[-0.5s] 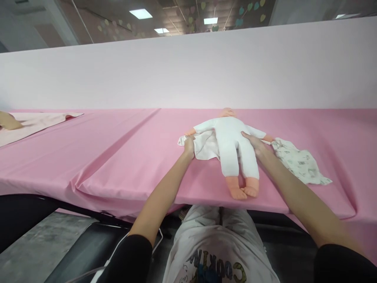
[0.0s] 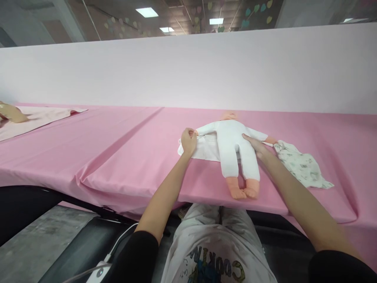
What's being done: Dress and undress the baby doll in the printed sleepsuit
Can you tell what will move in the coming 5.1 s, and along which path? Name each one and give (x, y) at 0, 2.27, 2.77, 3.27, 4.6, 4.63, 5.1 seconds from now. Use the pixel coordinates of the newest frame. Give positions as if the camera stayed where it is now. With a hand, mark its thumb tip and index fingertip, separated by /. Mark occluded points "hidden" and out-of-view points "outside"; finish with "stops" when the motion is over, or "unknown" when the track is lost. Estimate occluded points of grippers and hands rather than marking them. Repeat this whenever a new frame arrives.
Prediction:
baby doll with white cloth body: (234, 140) (237, 145) (239, 142) (223, 145) (217, 149) (217, 149) (216, 145)
printed long-sleeved sleepsuit top: (207, 148) (209, 146) (211, 146) (199, 141) (200, 137) (200, 137) (197, 133)
left hand: (192, 134)/(194, 132) (203, 128)/(203, 129) (210, 130)/(210, 133) (218, 123)/(220, 118) (231, 133)/(232, 125) (231, 133)/(231, 125) (227, 127)/(228, 123)
right hand: (241, 135)/(240, 139) (219, 136)/(219, 132) (243, 139)/(242, 139) (231, 140)/(230, 136) (233, 148)/(227, 145) (231, 147)/(226, 145) (224, 134)/(222, 134)

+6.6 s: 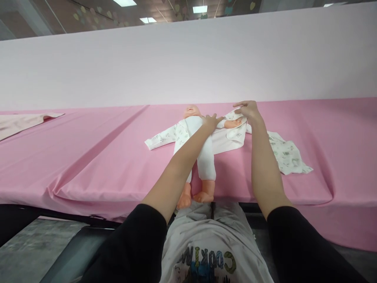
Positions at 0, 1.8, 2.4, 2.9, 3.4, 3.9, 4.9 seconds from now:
baby doll with white cloth body: (201, 145) (194, 141) (194, 141) (195, 138) (202, 130) stops
printed long-sleeved sleepsuit top: (219, 139) (200, 128) (196, 131) (197, 128) (202, 119) stops
left hand: (215, 126)/(222, 118) (197, 111)/(198, 101) (200, 113)/(203, 109) (189, 132)/(187, 133) (193, 124)/(190, 123) (197, 134)/(188, 124) (197, 134)/(188, 125)
right hand: (237, 113)/(233, 107) (209, 120)/(213, 117) (210, 123)/(212, 125) (205, 140)/(210, 145) (208, 130)/(214, 121) (205, 134)/(207, 125) (207, 134)/(210, 125)

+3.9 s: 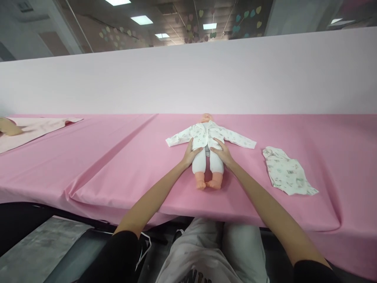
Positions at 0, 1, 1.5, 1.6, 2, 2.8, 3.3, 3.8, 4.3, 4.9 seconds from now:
printed sleepsuit pants: (287, 172) (287, 172) (287, 172) (284, 174) (262, 168) (261, 154) (222, 172) (219, 175) (213, 158) (215, 136)
right hand: (210, 147)/(212, 138) (212, 148)/(215, 138) (247, 136)/(255, 128) (260, 148)/(271, 144) (247, 160)/(245, 153) (286, 109)/(308, 91) (203, 130)/(213, 119) (202, 139)/(209, 130) (212, 114)/(217, 93) (241, 98)/(249, 95)

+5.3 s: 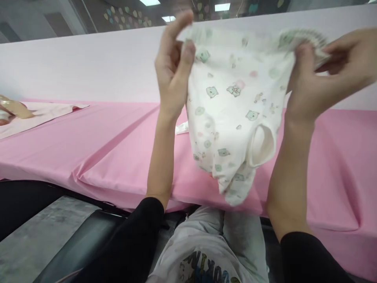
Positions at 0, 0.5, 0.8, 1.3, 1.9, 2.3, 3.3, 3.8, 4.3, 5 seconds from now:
printed sleepsuit pants: (234, 110) (222, 142) (221, 140) (216, 136) (230, 136) (227, 135) (221, 128) (219, 127) (231, 130) (232, 131)
left hand: (195, 43)/(192, 18) (224, 94)/(232, 91) (218, 90)/(223, 93) (218, 77)/(210, 89) (227, 98)/(224, 98) (219, 119)/(219, 110) (218, 91)/(223, 93) unknown
right hand: (298, 53)/(296, 59) (224, 111)/(227, 103) (224, 103)/(232, 99) (219, 119)/(223, 112) (228, 102)/(232, 97) (231, 96)/(235, 100) (227, 85)/(224, 88) (223, 93)/(215, 102) (242, 79)/(231, 91) (236, 84)/(236, 93)

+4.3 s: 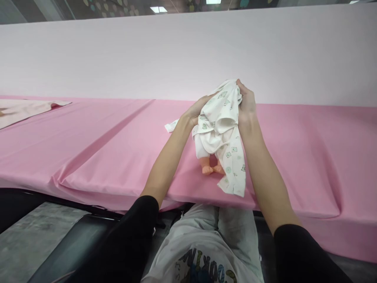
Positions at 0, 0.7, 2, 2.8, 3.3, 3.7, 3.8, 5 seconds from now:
baby doll with white cloth body: (206, 157) (206, 157) hidden hidden (206, 131) stops
printed sleepsuit pants: (223, 126) (222, 129) (210, 139) (207, 152) (209, 156) (211, 153) (212, 152) (208, 154)
left hand: (215, 92)/(223, 92) (215, 103)/(217, 105) unknown
right hand: (233, 73)/(223, 86) (227, 78)/(227, 88) (194, 110)/(202, 107) (202, 130)/(207, 134) (199, 136)/(204, 135) (215, 138)/(212, 133) (216, 132)/(217, 127) (203, 139)/(202, 127)

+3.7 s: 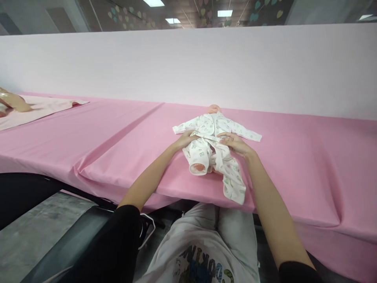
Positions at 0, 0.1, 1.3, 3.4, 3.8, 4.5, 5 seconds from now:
left hand: (200, 137)/(201, 137) (200, 138)/(201, 136) (207, 131)/(211, 135) (211, 149)/(213, 135) (210, 141)/(212, 139) (210, 143)/(211, 136) (208, 144)/(213, 138)
right hand: (220, 142)/(217, 137) (222, 136)/(223, 132) (209, 142)/(209, 131) (213, 136)/(211, 135) (207, 144)/(207, 135) (209, 145)/(209, 134) (208, 140)/(209, 133)

